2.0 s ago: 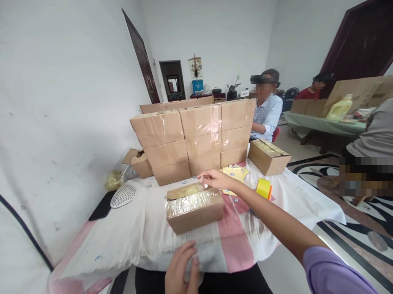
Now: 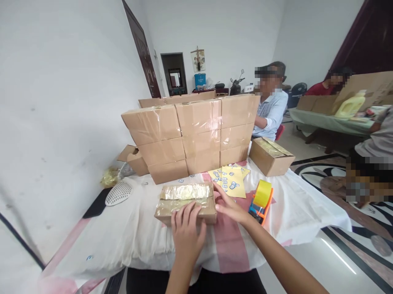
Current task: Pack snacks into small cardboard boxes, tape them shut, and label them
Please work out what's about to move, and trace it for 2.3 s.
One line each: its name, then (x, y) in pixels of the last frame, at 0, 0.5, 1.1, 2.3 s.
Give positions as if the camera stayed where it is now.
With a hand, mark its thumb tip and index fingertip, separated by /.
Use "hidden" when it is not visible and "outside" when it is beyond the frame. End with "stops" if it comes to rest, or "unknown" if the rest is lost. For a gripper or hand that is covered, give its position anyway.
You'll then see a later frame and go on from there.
small taped cardboard box: (186, 204) (185, 207) (183, 214) (179, 198)
left hand: (201, 219)/(200, 207) (197, 225)/(197, 214) (197, 236)/(196, 226) (183, 214)/(184, 201)
right hand: (215, 209)/(212, 183) (229, 181)/(225, 177) (229, 194)/(225, 192) (230, 193)/(225, 194)

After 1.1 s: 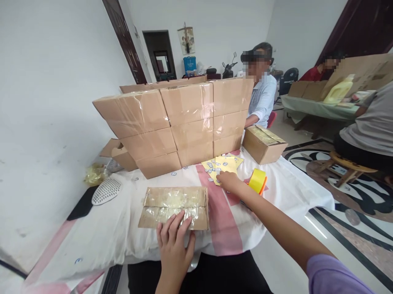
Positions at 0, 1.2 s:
small taped cardboard box: (175, 208) (171, 192)
left hand: (190, 229)/(190, 219) (176, 207)/(177, 194)

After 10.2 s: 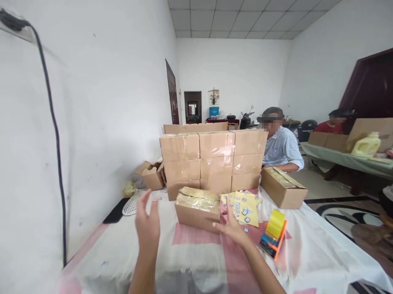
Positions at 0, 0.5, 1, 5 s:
small taped cardboard box: (198, 209) (224, 216) hidden hidden
left hand: (152, 204)/(148, 197) (172, 221)/(172, 220) (174, 223)/(174, 223) (128, 181)/(129, 175)
right hand: (215, 221)/(228, 197) (240, 238)/(262, 211) unknown

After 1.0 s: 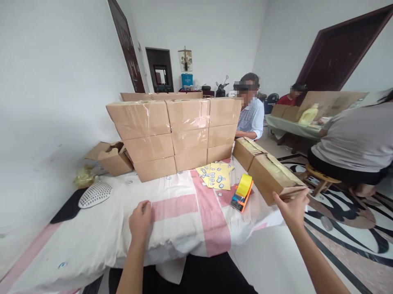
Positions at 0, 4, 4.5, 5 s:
small cardboard box with flaps: (112, 158) hidden (160, 209) (162, 205)
green and clear snack bag: hidden (98, 135) (140, 152) (175, 160)
left hand: (149, 204)/(149, 203) (67, 170)/(66, 162) (91, 194)/(81, 195) (135, 181)/(131, 183)

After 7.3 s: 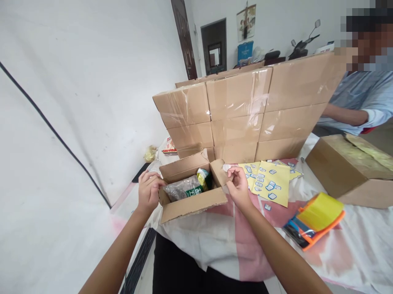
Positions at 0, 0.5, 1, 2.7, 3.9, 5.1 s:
small cardboard box with flaps: (193, 188) (199, 188) (201, 186) (199, 194) stops
orange tape dispenser with yellow tape: (315, 220) (315, 220) (315, 220) (312, 223) (320, 240) (247, 223)
left hand: (158, 182)/(164, 189) (166, 194)/(171, 185) (172, 191)/(173, 182) (212, 203)/(211, 190) (214, 201)/(212, 184) (245, 226)/(246, 227)
right hand: (227, 180)/(229, 174) (232, 184)/(236, 176) (223, 177)/(225, 161) (339, 217)/(341, 213) (314, 215)/(308, 211) (257, 210)/(250, 213)

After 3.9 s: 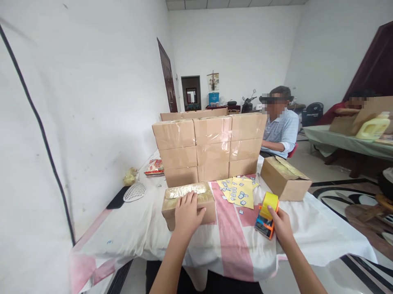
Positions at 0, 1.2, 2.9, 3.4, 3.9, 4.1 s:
orange tape dispenser with yellow tape: (267, 215) (227, 208) (232, 228) (263, 209) (241, 220) (241, 220)
left hand: (201, 207)/(198, 193) (226, 225)/(227, 227) unknown
right hand: (266, 206)/(263, 206) (233, 207)/(229, 214) (245, 227)/(235, 232) (284, 206)/(280, 217) unknown

